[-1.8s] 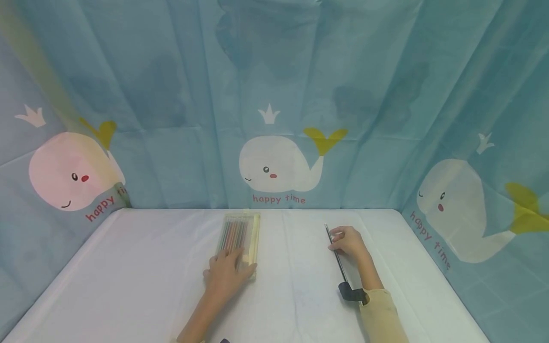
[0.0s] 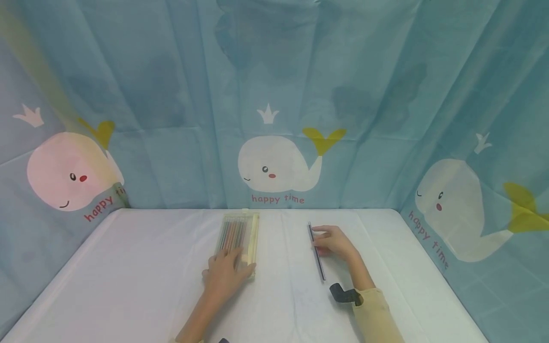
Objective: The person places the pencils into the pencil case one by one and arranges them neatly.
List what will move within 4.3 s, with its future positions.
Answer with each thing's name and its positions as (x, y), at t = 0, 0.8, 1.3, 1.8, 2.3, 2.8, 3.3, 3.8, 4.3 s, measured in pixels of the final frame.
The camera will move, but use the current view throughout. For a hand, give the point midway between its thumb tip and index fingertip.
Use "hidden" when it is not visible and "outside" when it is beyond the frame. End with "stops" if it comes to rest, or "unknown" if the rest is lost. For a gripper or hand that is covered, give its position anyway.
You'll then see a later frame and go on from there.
dark pencil: (317, 252) (305, 253) (297, 254) (288, 252) (277, 250) (270, 249) (265, 249) (258, 247) (255, 246)
right hand: (308, 239) (297, 239) (288, 240) (277, 238) (267, 236) (259, 236) (253, 235) (250, 233) (247, 229)

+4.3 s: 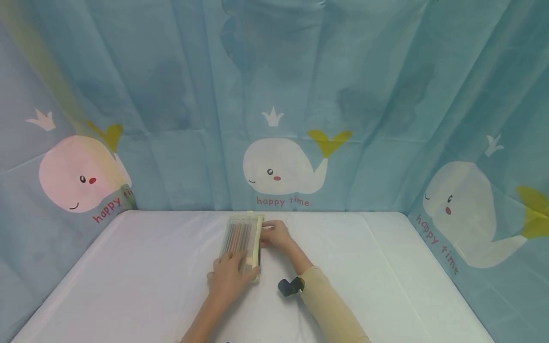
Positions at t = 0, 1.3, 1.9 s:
right hand: (252, 232) (253, 237) (278, 235)

